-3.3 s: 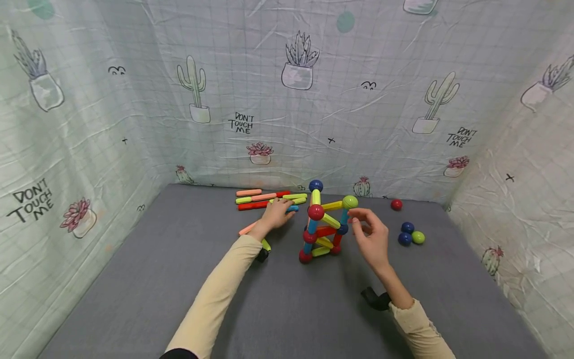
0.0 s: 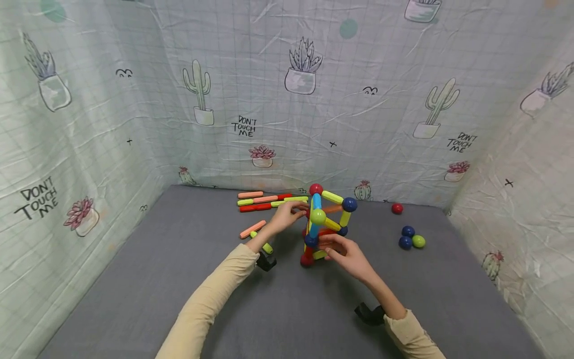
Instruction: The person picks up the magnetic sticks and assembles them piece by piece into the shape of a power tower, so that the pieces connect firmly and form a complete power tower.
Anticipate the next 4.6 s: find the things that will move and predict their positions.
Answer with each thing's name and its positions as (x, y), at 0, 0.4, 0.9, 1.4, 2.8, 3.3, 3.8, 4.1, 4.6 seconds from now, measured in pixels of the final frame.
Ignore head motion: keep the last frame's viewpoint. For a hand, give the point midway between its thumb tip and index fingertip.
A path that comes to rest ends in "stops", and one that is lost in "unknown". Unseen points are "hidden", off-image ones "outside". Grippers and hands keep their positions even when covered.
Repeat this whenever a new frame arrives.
long red magnetic stick: (250, 208) (250, 208) (252, 207) (251, 209) (334, 208) stops
left hand: (306, 210) (281, 207) (252, 206) (249, 210) (335, 210) (336, 212) (315, 191) (286, 195) (267, 211)
right hand: (321, 244) (339, 227) (359, 200) (353, 201) (351, 202) stops

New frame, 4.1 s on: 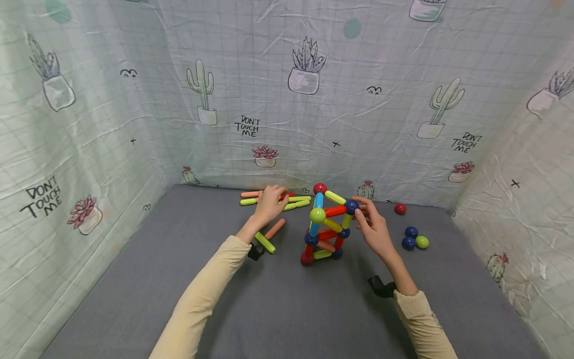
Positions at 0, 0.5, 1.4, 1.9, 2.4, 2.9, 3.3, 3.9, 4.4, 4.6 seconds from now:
short red magnetic stick: (268, 209) (271, 209) (302, 174) (323, 172) stops
short lime magnetic stick: (281, 204) (281, 204) hidden hidden hidden (283, 204) (283, 204) (286, 187) (324, 198) (324, 198)
left hand: (289, 196) (269, 212) (302, 178) (320, 173) (292, 194) (284, 212) (283, 212) (287, 189) (324, 197) (324, 199)

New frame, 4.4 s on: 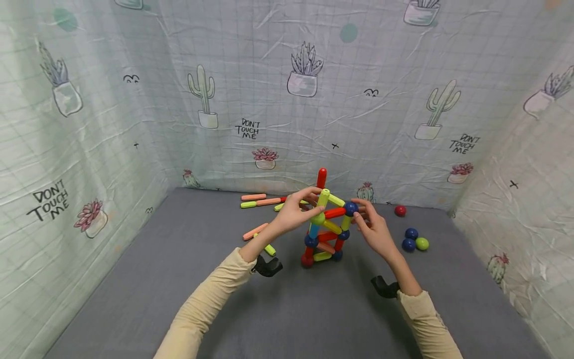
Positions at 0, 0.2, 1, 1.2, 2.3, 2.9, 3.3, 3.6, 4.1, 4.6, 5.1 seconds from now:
short lime magnetic stick: (293, 208) (293, 208) (293, 208) (296, 210) (286, 212) (329, 175) (352, 188) (353, 193) stops
blue magnetic ball: (409, 245) (409, 245) (409, 245) (409, 245) (409, 245) (409, 245) (409, 245) (409, 245) (408, 245) (407, 244) (397, 225)
left hand: (323, 199) (322, 200) (296, 211) (293, 217) (282, 208) (326, 176) (350, 191) (353, 193) (331, 190) (325, 199) (324, 200)

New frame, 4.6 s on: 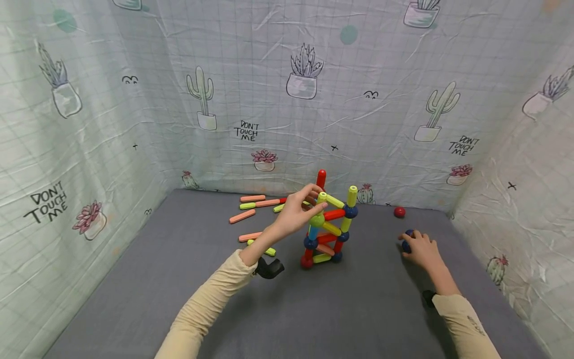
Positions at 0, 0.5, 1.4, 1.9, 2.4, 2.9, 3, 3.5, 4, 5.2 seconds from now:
blue magnetic ball: (406, 246) (396, 227) (324, 186) stops
blue magnetic ball: (410, 232) hidden hidden hidden (398, 205) (330, 157) (326, 162) stops
right hand: (400, 247) (393, 227) (364, 179) (407, 223) (394, 203) (328, 160) (324, 162) (343, 163) (402, 219) (374, 181)

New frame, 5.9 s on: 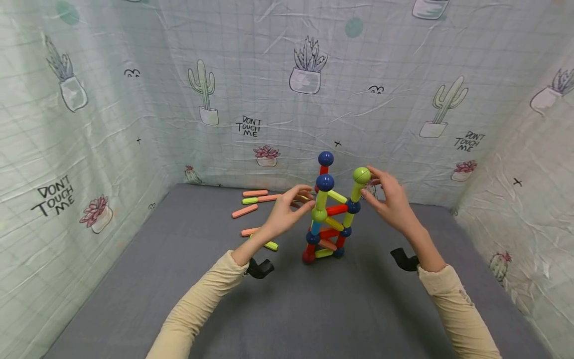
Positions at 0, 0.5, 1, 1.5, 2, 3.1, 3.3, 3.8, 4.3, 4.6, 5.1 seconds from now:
blue magnetic stick: hidden hidden hidden hidden hidden hidden hidden (325, 194) (343, 195) stops
short red magnetic stick: (324, 171) (324, 171) (324, 171) (324, 171) (324, 171) (324, 171) (326, 172) (347, 174) (364, 189) stops
short lime magnetic stick: (322, 200) (322, 200) (322, 200) (322, 200) (322, 200) (322, 200) (323, 203) (315, 185) (328, 171) hidden hidden
short lime magnetic stick: (356, 192) (356, 192) (356, 192) (356, 192) (356, 192) (356, 192) (360, 194) (350, 201) (328, 199) stops
blue magnetic ball: (325, 182) (325, 182) (325, 182) (325, 182) (325, 182) (325, 182) (328, 187) (318, 168) (331, 158) stops
blue magnetic ball: (326, 159) (326, 159) (326, 159) (326, 159) (326, 159) (326, 159) (327, 160) (351, 159) (370, 173) stops
lime magnetic ball: (361, 176) (362, 176) (362, 176) (362, 176) (362, 176) (362, 176) (364, 178) (355, 183) (332, 182) stops
long lime magnetic stick: (267, 244) (266, 243) (289, 228) (355, 208) hidden (344, 199) (344, 199) (331, 191) (330, 179) (330, 171) (330, 171)
orange magnetic stick: (252, 231) (252, 231) (252, 231) (252, 231) (252, 231) (252, 231) (252, 231) (252, 231) (252, 231) (252, 231) (264, 232)
left hand: (311, 199) (268, 242) (286, 232) (348, 202) (346, 193) (331, 191) (320, 211) (309, 196) (318, 184) (302, 192) (260, 235)
right hand: (362, 182) (354, 200) (353, 199) (355, 198) (356, 197) (357, 203) (357, 205) (353, 215) (331, 222) (348, 214) (372, 193)

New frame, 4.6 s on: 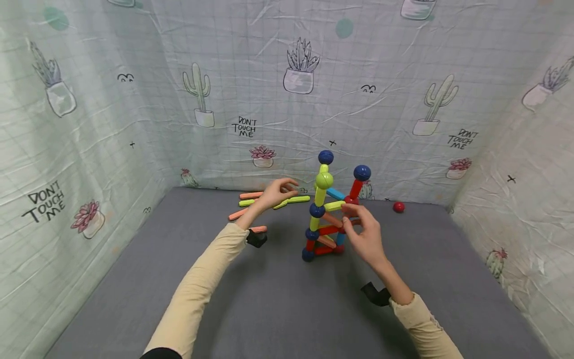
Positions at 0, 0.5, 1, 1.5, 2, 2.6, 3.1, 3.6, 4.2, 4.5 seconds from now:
blue magnetic stick: (336, 193) (336, 193) (336, 193) (336, 193) hidden hidden hidden hidden (333, 205) (330, 207)
short red magnetic stick: (356, 189) (356, 189) (356, 189) (356, 189) (356, 189) (356, 189) (356, 189) (357, 192) (315, 196) (310, 195)
blue magnetic ball: (326, 158) (326, 158) (326, 158) (326, 158) (326, 158) (326, 158) (326, 158) (332, 155) (358, 173) (357, 177)
blue magnetic ball: (361, 174) (361, 174) (361, 174) (361, 174) (361, 174) (361, 174) (361, 174) (365, 176) (316, 180) (311, 178)
lime magnetic ball: (324, 181) (324, 181) (324, 181) (324, 181) (324, 181) (324, 181) (324, 181) (318, 173) (327, 156) (330, 157)
long lime magnetic stick: (323, 171) (323, 171) (323, 171) hidden hidden hidden hidden (327, 171) (338, 179) (337, 181)
orange magnetic stick: (257, 229) (258, 231) (269, 201) (346, 177) (344, 185) (342, 191) (338, 190) (335, 189) (323, 170) (322, 177)
left hand: (297, 192) (256, 235) (264, 202) (335, 177) (345, 193) (339, 188) (331, 179) (309, 201) (312, 181) (303, 183)
right hand: (341, 212) (365, 191) (361, 188) (357, 187) (358, 188) (359, 188) (355, 190) (356, 202) (322, 220) (321, 219)

